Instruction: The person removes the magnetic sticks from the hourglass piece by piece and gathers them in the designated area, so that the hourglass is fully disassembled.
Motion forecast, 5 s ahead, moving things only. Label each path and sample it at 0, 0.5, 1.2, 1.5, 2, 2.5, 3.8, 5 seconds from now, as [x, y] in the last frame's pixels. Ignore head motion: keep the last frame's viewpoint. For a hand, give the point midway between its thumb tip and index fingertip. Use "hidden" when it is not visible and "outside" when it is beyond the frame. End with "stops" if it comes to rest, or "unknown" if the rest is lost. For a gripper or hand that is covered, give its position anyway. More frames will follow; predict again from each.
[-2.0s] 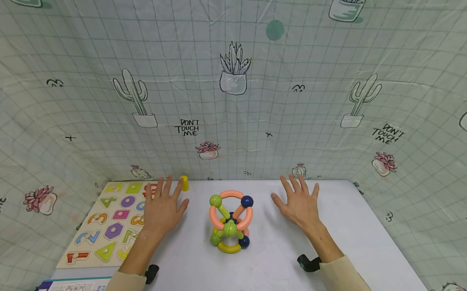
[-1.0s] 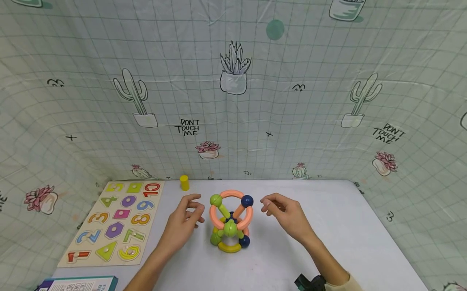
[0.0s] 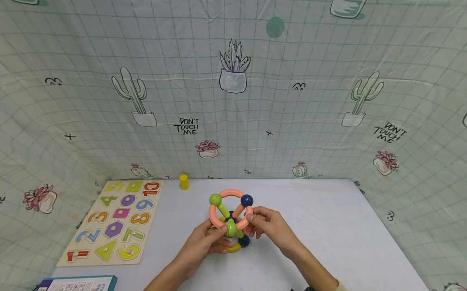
left hand: [230, 222] [230, 220] [234, 220] [235, 221] [222, 209] [227, 194] [227, 198] [228, 201]

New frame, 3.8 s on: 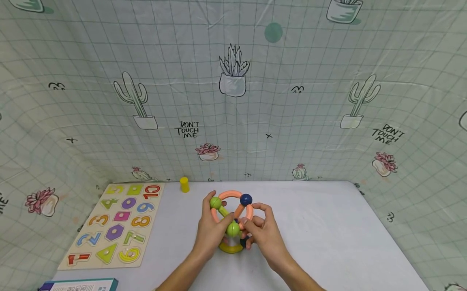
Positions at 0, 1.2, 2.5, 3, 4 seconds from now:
curved pink magnetic stick: [249, 217] [251, 217] [277, 223] [278, 228] [279, 228]
right hand: [248, 211] [250, 212] [277, 224] stops

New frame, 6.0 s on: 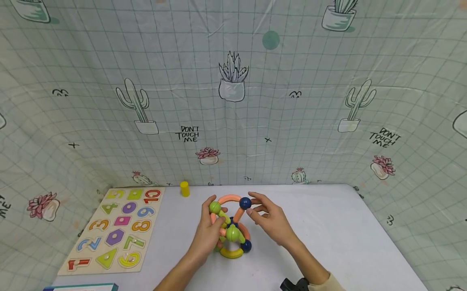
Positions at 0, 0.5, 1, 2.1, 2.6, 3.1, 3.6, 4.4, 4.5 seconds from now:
dark blue magnetic ball: [245, 203] [246, 204] [245, 207] [244, 212] stops
right hand: [249, 201] [246, 204] [245, 206] [244, 213] stops

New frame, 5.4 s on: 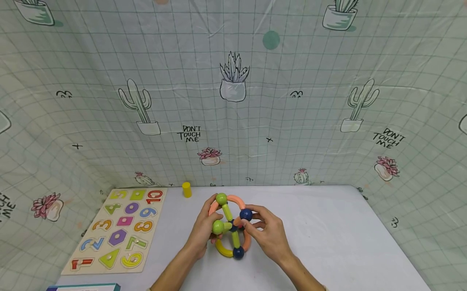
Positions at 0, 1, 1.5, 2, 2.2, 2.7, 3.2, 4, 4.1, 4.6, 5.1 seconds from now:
dark blue magnetic ball: [246, 215] [246, 214] [247, 213] [246, 214] [246, 214] [246, 215] [246, 213] [248, 210] [249, 210] [259, 211] [288, 219]
right hand: [245, 214] [245, 211] [245, 212] [245, 212] [245, 212] [245, 213] [246, 212] [248, 208] [248, 208] [258, 209] [286, 216]

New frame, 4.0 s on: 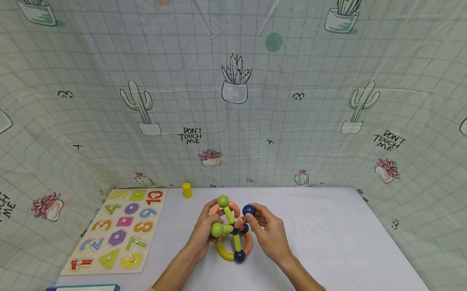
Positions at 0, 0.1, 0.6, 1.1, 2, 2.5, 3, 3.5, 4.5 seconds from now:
dark blue magnetic ball: [249, 211] [249, 211] [259, 212] [288, 221] [271, 207] stops
right hand: [249, 209] [249, 209] [259, 210] [287, 218] [271, 204] [271, 204] [271, 204] [272, 204] [242, 222]

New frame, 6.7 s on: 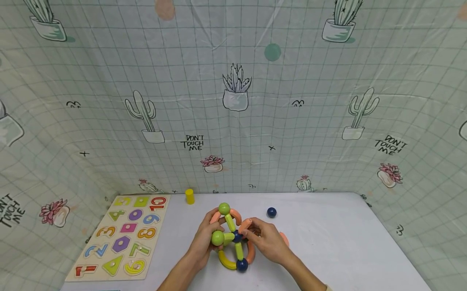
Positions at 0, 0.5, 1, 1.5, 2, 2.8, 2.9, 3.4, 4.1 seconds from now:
short straight pink magnetic stick: [245, 226] [247, 222] [251, 222] [268, 215] [289, 212] [293, 216] stops
right hand: [243, 228] [245, 224] [249, 225] [266, 217] [289, 212] [296, 217] [296, 217] [295, 215] [243, 219]

